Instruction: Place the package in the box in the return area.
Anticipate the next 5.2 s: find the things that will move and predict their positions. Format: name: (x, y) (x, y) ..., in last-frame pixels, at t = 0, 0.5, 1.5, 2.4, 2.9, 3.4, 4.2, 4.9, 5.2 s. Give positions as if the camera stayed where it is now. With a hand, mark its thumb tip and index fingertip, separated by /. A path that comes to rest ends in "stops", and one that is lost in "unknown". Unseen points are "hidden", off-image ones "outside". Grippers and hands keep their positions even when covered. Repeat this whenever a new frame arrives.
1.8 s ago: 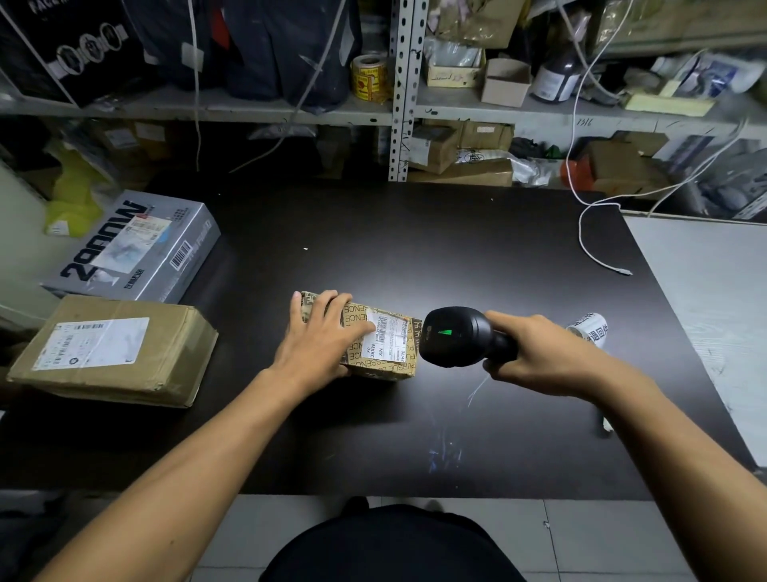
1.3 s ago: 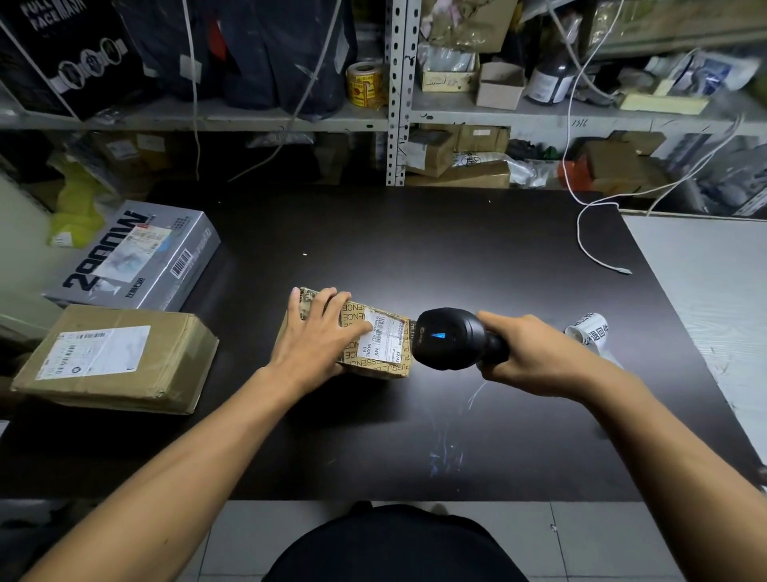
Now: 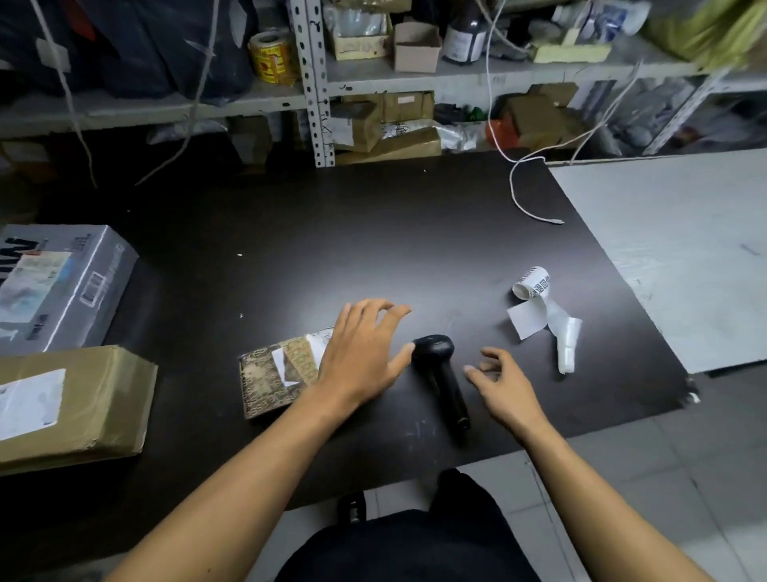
small patterned cardboard box: (302, 370) (302, 370) (302, 370) (302, 370) (302, 370) (302, 370) (302, 370) (318, 362) (315, 363)
roll of white printed labels: (532, 290) (562, 280) (551, 285) (540, 294) (552, 298) stops
white sticker with black characters: hidden hidden hidden (600, 260) (519, 283) (401, 388) (285, 376) (279, 375) (279, 375)
curled white backing paper: (567, 348) (605, 331) (600, 333) (578, 343) stops
left hand: (411, 344)/(404, 311) (554, 321)/(548, 307) (544, 305)/(523, 260) (540, 310)/(519, 263) (525, 279)/(481, 262) (403, 382)/(377, 322) (277, 374)/(258, 341) (272, 371)/(255, 322) (259, 370)/(232, 328)
right hand: (463, 368)/(478, 352) (577, 323)/(592, 322) (555, 300)/(551, 278) (609, 251)/(615, 240) (527, 297)/(545, 280) (396, 368)/(384, 337) (285, 359)/(296, 345) (284, 364)/(287, 347) (289, 360)/(294, 337)

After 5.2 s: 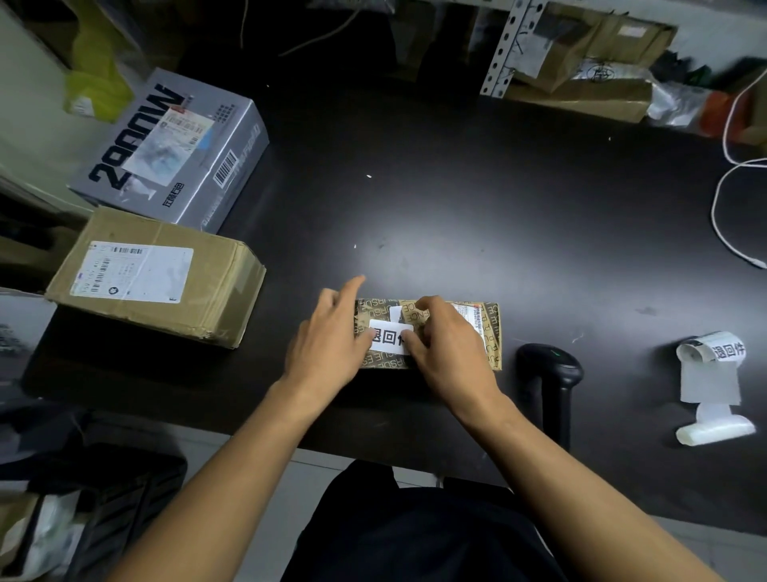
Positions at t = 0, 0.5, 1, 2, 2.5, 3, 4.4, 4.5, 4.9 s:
small patterned cardboard box: (422, 332) (420, 337) (406, 360) outside outside outside outside outside outside
white sticker with black characters: (389, 337) (389, 338) (368, 374) outside outside outside outside stops
left hand: (371, 325)/(357, 269) (393, 350)/(381, 294) (373, 391)/(358, 336) outside outside outside outside outside outside
right hand: (405, 326)/(416, 302) (465, 337)/(478, 303) (453, 376)/(460, 320) outside outside outside outside outside outside

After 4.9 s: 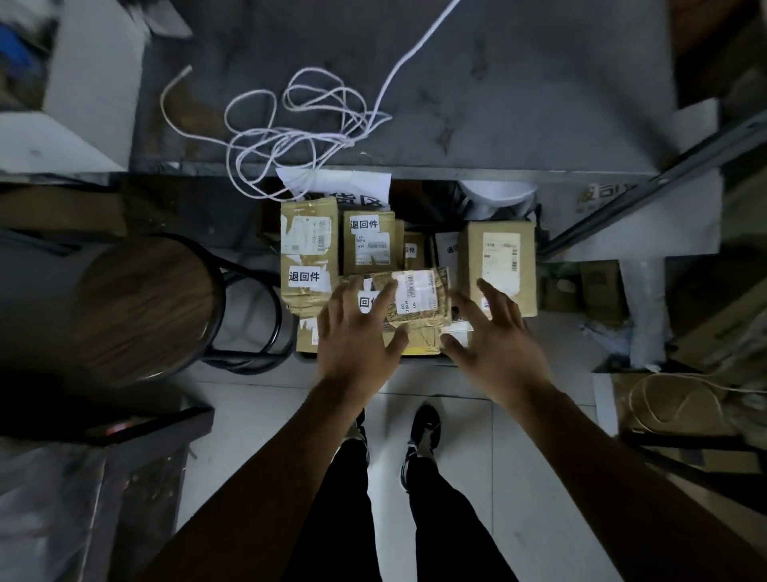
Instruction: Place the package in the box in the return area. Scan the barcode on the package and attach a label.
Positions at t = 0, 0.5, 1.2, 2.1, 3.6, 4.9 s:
left hand: (405, 324)/(388, 280) (637, 561)/(665, 483) unknown
right hand: (443, 339)/(453, 290) outside unknown

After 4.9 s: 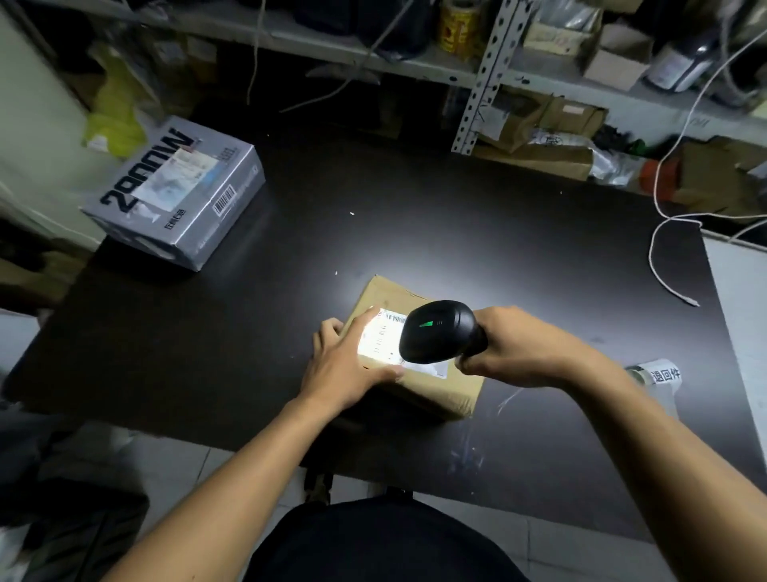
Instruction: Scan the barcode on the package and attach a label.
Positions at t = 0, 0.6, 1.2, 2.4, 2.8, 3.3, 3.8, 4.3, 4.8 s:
black barcode scanner: (448, 335) (542, 327) (525, 392) (512, 397) stops
roll of white printed labels: (657, 378) (657, 378) (657, 378) (657, 378) (646, 379) (642, 369) (635, 372) (626, 390) (621, 392)
left hand: (403, 369)/(374, 302) (404, 368)/(371, 304) (407, 369)/(373, 306) (680, 435)/(668, 401) (684, 414)/(666, 377) (659, 399)/(647, 364) (646, 362)/(624, 351) (638, 395)/(624, 360) (631, 405)/(627, 360)
right hand: (461, 361)/(472, 352) (520, 343)/(539, 324) (515, 397)/(536, 392) (716, 430)/(723, 417) (683, 391)/(691, 371) (663, 372)/(669, 363) (668, 378)/(675, 366) (662, 401)/(670, 381) (647, 409)/(652, 380)

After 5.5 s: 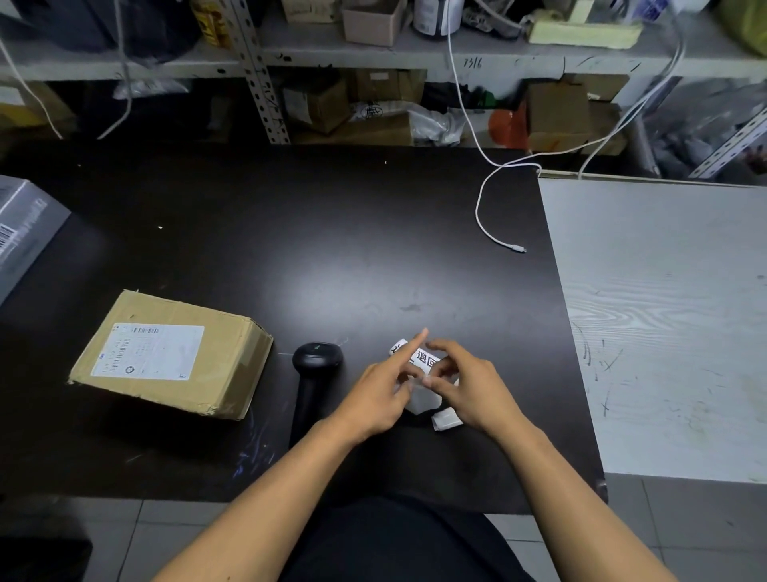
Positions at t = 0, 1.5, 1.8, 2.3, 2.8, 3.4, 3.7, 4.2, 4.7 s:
roll of white printed labels: (416, 370) (398, 366) (398, 366) (398, 366) (398, 366) (398, 366) (398, 366) hidden hidden
plain brown cardboard box: (170, 355) (170, 355) (170, 355) (170, 355) (172, 353) (155, 371) (119, 408) outside outside
white sticker with black characters: (422, 358) (163, 401) (138, 392) (160, 367) (161, 376) (114, 423) (80, 472) outside outside
left hand: (416, 380)/(428, 324) (186, 388)/(141, 348) (160, 385)/(116, 351) (173, 365)/(153, 322) (143, 391)/(79, 345) (140, 418)/(92, 373) (110, 460)/(47, 418) outside outside
right hand: (421, 377)/(422, 344) (183, 386)/(176, 346) (162, 378)/(156, 345) (186, 364)/(180, 334) (217, 333)/(213, 298) (164, 388)/(156, 328) (141, 441)/(115, 375) outside outside

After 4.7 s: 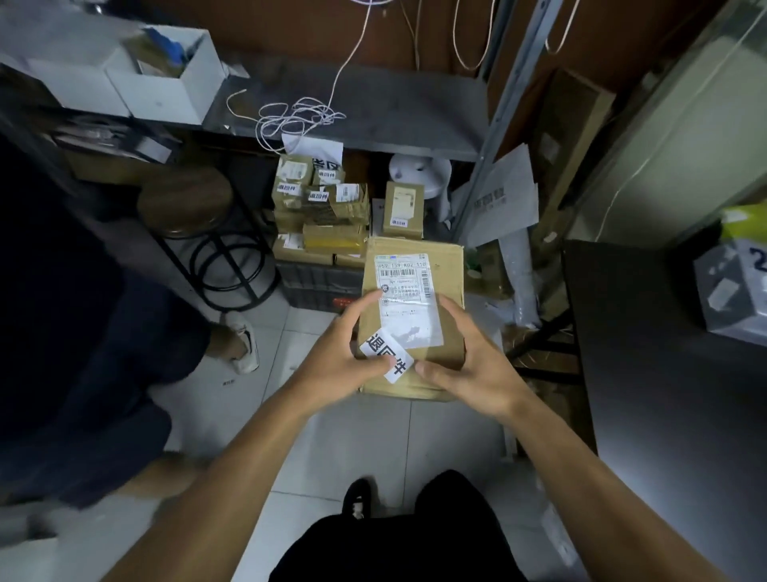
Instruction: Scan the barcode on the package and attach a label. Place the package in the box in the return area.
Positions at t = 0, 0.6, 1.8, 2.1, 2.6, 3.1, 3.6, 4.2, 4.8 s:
plain brown cardboard box: (412, 316) (389, 227) (408, 212) (404, 219) (405, 225) (405, 219) (400, 210) stops
white sticker with black characters: (387, 355) (376, 234) (395, 203) (395, 212) (395, 214) (396, 203) stops
left hand: (390, 359)/(383, 290) (386, 214)/(373, 171) (403, 193)/(398, 163) (403, 203)/(395, 171) (403, 204)/(394, 168) (406, 185)/(397, 156) (431, 162)/(436, 151) (573, 261)/(606, 244) (742, 458)/outside
right hand: (412, 365)/(436, 291) (402, 213)/(412, 166) (408, 196)/(417, 167) (408, 203)/(413, 174) (409, 204)/(417, 174) (411, 194)/(423, 166) (450, 162)/(472, 152) (577, 298)/(630, 304) (735, 525)/outside

